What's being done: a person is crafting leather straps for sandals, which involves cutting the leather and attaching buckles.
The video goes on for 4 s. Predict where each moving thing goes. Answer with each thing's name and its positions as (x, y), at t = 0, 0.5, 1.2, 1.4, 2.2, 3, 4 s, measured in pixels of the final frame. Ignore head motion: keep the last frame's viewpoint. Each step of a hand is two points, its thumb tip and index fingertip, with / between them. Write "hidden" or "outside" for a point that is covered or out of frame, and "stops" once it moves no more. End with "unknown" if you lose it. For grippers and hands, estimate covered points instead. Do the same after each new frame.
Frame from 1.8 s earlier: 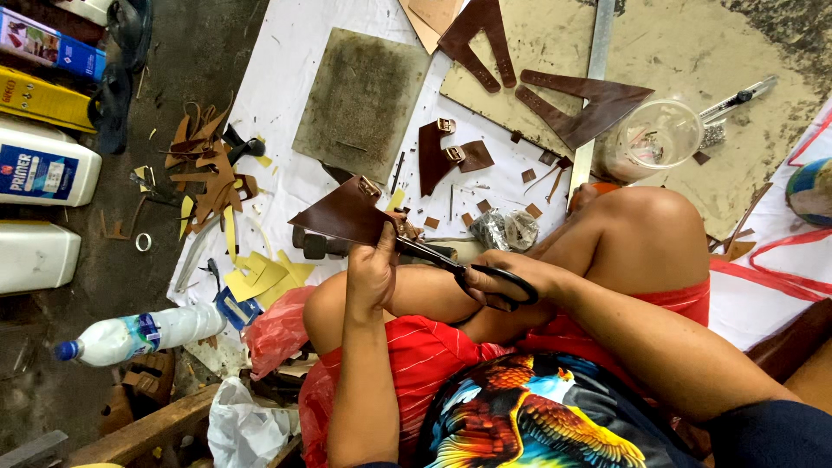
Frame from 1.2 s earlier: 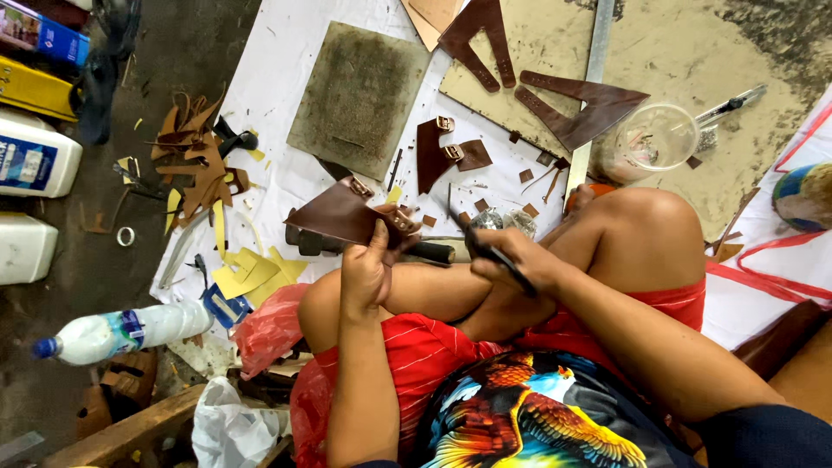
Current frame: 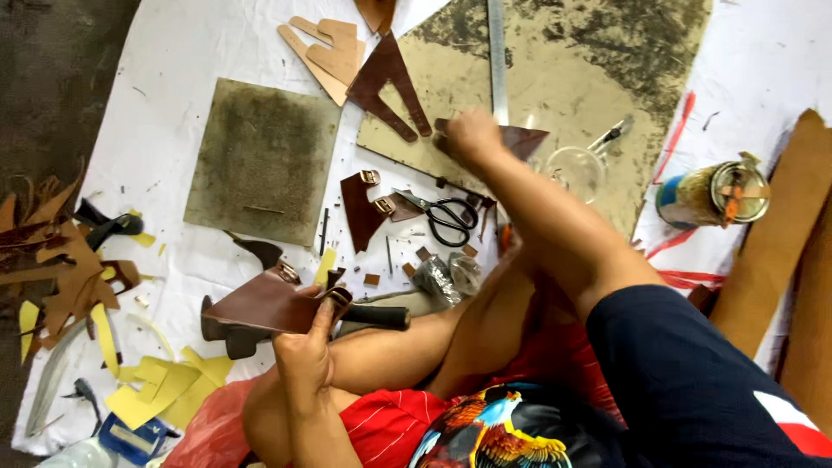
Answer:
brown leather piece with two buckles: (269, 307) (265, 404) outside outside (322, 464) (336, 454) (337, 450)
forked brown leather strap piece: (510, 140) (444, 172) outside outside (368, 449) (373, 449) (387, 426)
left hand: (328, 302)/(315, 290) (302, 402)/(274, 388) (317, 461)/(290, 444) (317, 454)/(292, 433) (321, 439)/(298, 426) (338, 427)/(318, 410) (303, 421)/(307, 428)
right hand: (430, 137)/(463, 145) (438, 159)/(435, 143) (341, 429)/(327, 407) (335, 421)/(336, 415) (327, 413)/(320, 404) (329, 417)/(326, 420) (343, 405)/(329, 387)

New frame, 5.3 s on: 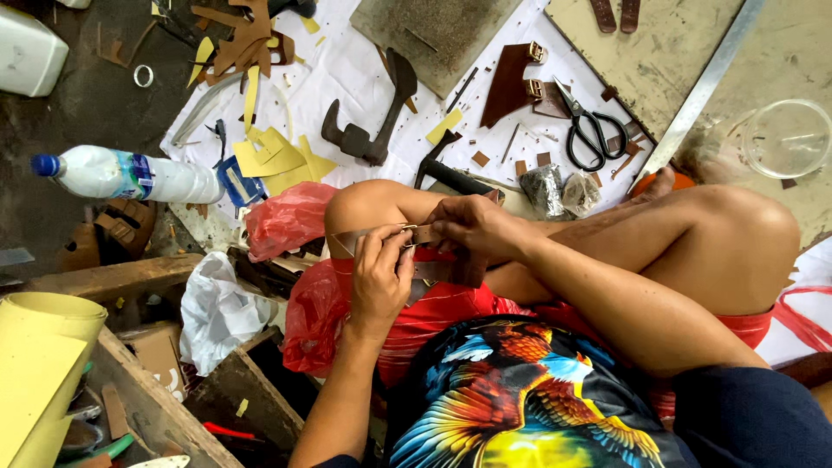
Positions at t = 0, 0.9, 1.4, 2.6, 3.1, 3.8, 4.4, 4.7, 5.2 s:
brown leather piece with two buckles: (406, 270) (400, 261) (405, 263) (408, 275) (408, 275) (409, 272) (401, 266) (369, 262) (374, 260)
forked brown leather strap piece: (462, 260) (463, 262) (474, 260) (482, 223) (482, 229) (482, 234) (459, 254) (437, 255) (436, 246)
left hand: (410, 251)/(411, 234) (418, 256)/(397, 221) (413, 251)/(394, 220) (402, 262)/(405, 235) (391, 259)/(405, 233) (389, 262)/(392, 231) (417, 249)/(395, 228) (382, 251)/(362, 230) (380, 249)/(359, 225)
right hand: (434, 227)/(427, 230) (411, 214)/(418, 234) (441, 230)/(445, 217) (409, 242)/(419, 228) (409, 244)/(416, 218) (409, 240)/(412, 217) (434, 249)/(434, 220) (401, 244)/(410, 224) (410, 236)/(408, 208)

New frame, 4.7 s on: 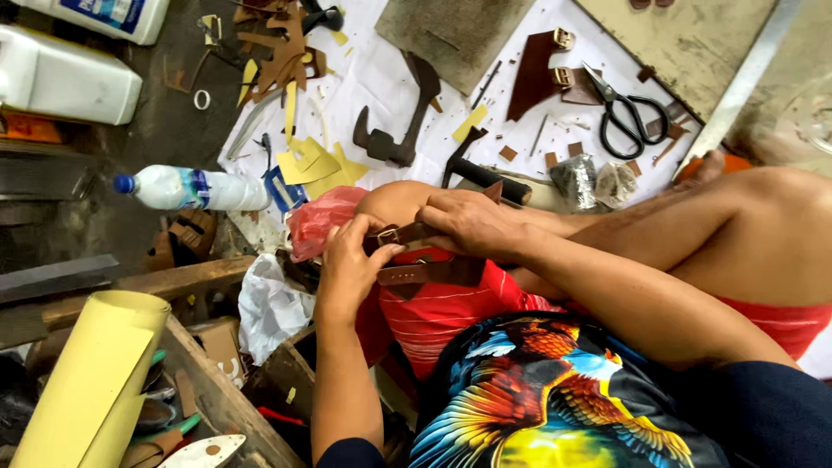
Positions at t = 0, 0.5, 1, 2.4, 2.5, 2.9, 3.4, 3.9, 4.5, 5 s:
brown leather piece with two buckles: (390, 261) (395, 259) (382, 262) (376, 250) (380, 248) (377, 260) (377, 247) (374, 240) (374, 243) (375, 254)
forked brown leather strap piece: (455, 254) (455, 245) (446, 227) (455, 216) (457, 214) (447, 221) (438, 203) (434, 195) (440, 198) (443, 212)
forked yellow paper template: (306, 161) (306, 161) (306, 161) (306, 161) (306, 161) (306, 161) (306, 161) (323, 173) (305, 160) (242, 180)
left hand: (402, 251)/(382, 231) (401, 249)/(380, 227) (374, 277)/(372, 263) (423, 285)/(405, 265) (425, 284)/(408, 266) (260, 214)/(256, 211) (302, 171)/(280, 165) (316, 152)/(287, 156) (283, 157)/(280, 159) (208, 195)/(187, 187)
right hand: (420, 243)/(427, 224) (428, 235)/(426, 208) (438, 281)/(444, 249) (436, 265)/(434, 258) (436, 266)/(434, 254) (433, 274)/(443, 264) (421, 249)/(424, 248) (415, 239)/(424, 245) (423, 251)/(426, 246) (428, 267)/(437, 254)

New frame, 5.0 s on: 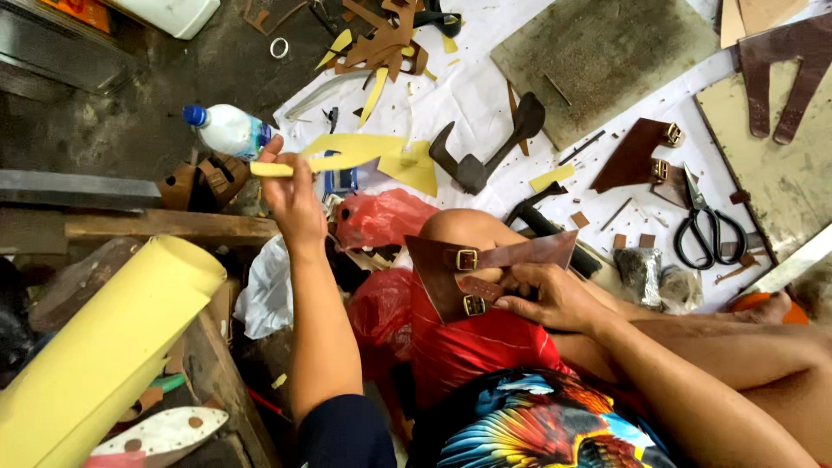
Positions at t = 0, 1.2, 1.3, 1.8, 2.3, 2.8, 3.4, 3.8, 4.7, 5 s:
brown leather piece with two buckles: (445, 274) (457, 271) (451, 270) (441, 267) (465, 296) (447, 293) (475, 299) (487, 310) (465, 292) (465, 292)
forked brown leather strap piece: (530, 259) (552, 288) (544, 285) (538, 280) (533, 287) (539, 292) (543, 301) (536, 304) (563, 327) (563, 327)
forked yellow paper template: (341, 155) (493, 350) (488, 348) (463, 343) (415, 304) (439, 226) (514, 233) (536, 249) (399, 240) (530, 320)
left hand: (298, 157)/(279, 141) (411, 311)/(413, 277) (413, 316)/(411, 277) (391, 321)/(384, 278) (335, 296)/(316, 254) (362, 246)/(338, 210) (450, 249)/(436, 219) (470, 266)/(463, 237) (301, 255)/(279, 231) (417, 281)/(413, 256)
right hand: (498, 307)/(508, 297) (510, 331)/(505, 312) (509, 330)/(504, 311) (506, 312)/(504, 296) (519, 307)/(520, 298) (518, 317)/(512, 302) (515, 320)/(519, 285) (520, 319)/(526, 291) (581, 252)/(580, 242) (601, 282)/(545, 310)

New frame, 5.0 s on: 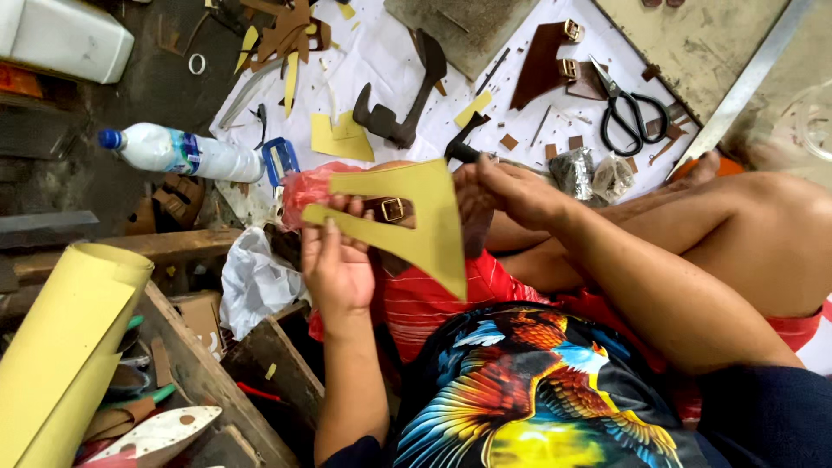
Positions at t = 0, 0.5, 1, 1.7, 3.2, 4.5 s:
brown leather piece with two buckles: (385, 221) (385, 221) (376, 228) (367, 223) stops
forked brown leather strap piece: (471, 218) (471, 218) (471, 218) (458, 185) (430, 215) (432, 212)
forked yellow paper template: (419, 221) (448, 186) (440, 170) (438, 209) (450, 197) (449, 197)
left hand: (328, 223)/(317, 201) (357, 218)/(352, 210) (352, 231)/(364, 223) (380, 243)/(371, 224) (383, 243)/(378, 224) (387, 250)/(381, 224)
right hand: (468, 165)/(440, 212) (485, 170)/(479, 157) (491, 173)/(466, 165) (421, 254)/(412, 221) (443, 253)/(416, 237) (447, 251)/(420, 246)

